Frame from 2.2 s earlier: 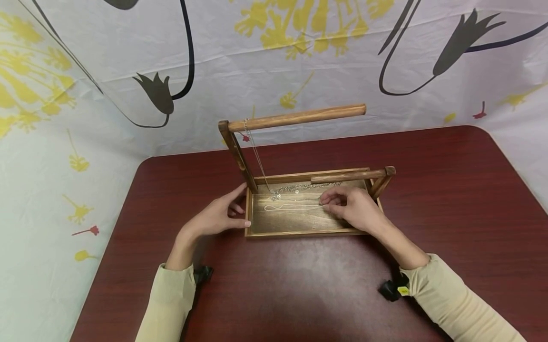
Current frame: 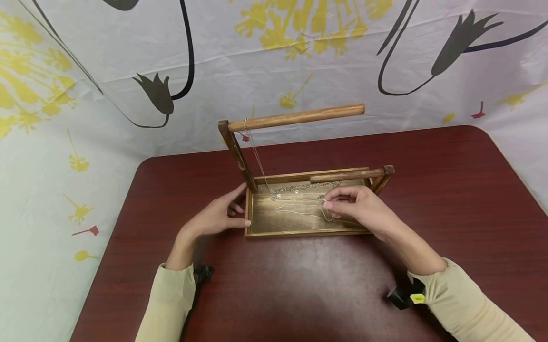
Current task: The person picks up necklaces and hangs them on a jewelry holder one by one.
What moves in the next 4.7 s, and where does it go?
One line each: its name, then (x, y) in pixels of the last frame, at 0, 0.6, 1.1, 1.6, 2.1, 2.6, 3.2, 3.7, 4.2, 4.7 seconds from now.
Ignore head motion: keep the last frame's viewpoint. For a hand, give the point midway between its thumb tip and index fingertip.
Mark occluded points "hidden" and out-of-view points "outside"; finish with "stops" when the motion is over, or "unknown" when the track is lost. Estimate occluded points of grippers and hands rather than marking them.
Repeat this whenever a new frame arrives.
thick silver chain necklace: (313, 209) (321, 211) (329, 209) (341, 202) (344, 198) (356, 192) (379, 181) (394, 169) (411, 161) (418, 156)
right hand: (329, 204) (330, 208) (337, 196) (349, 190) (353, 180) (371, 175) (401, 159) (420, 146) (441, 134) (446, 125)

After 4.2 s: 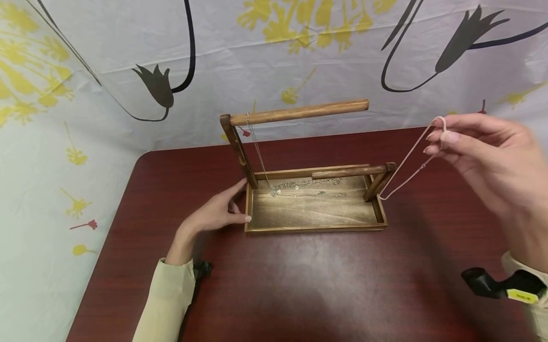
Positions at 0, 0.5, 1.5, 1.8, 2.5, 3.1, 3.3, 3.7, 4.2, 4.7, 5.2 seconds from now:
thick silver chain necklace: (415, 159) (423, 153) (415, 136) (407, 127) (389, 125) (372, 122) (367, 122) (356, 123) (342, 128) (326, 132) (318, 134)
right hand: (446, 131) (452, 122) (440, 100) (432, 95) (407, 94) (388, 90) (383, 91) (369, 96) (352, 102) (335, 106) (320, 108)

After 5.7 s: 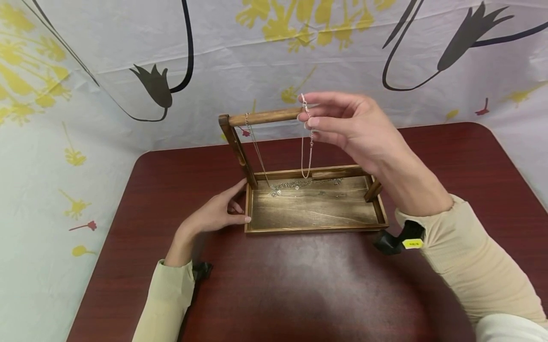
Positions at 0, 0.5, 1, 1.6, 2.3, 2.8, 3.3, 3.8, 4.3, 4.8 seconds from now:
thick silver chain necklace: (307, 137) (299, 137) (293, 143) (280, 146) (273, 147) stops
right hand: (309, 109) (299, 113) (291, 118) (278, 122) (271, 127) (269, 127) (267, 125) (266, 129) (270, 135) (280, 137)

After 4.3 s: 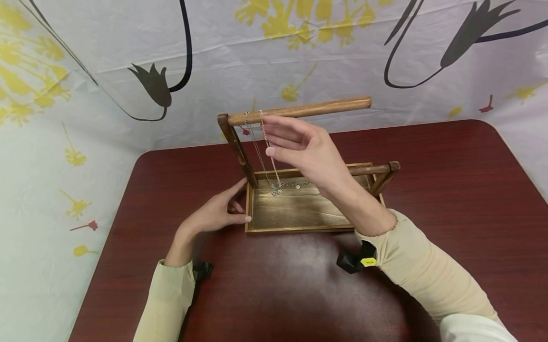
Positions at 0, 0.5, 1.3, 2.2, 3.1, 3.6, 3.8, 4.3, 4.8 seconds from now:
right hand: (269, 135) (280, 136) (303, 144) (325, 156) (338, 173) (340, 187) (339, 190) stops

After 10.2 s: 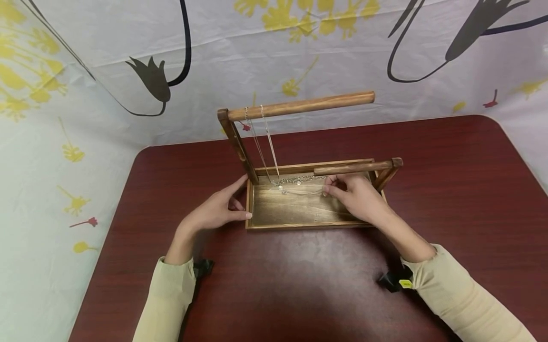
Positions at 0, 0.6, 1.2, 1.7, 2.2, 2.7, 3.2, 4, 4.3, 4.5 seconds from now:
thin necklace with small pendant: (313, 192) (316, 193) (322, 196) (327, 205) (334, 204) (350, 198) (367, 191) (389, 179) (399, 176) (404, 175)
right hand: (329, 189) (332, 189) (334, 191) (335, 195) (342, 190) (359, 179) (380, 170) (407, 159) (419, 154) (425, 152)

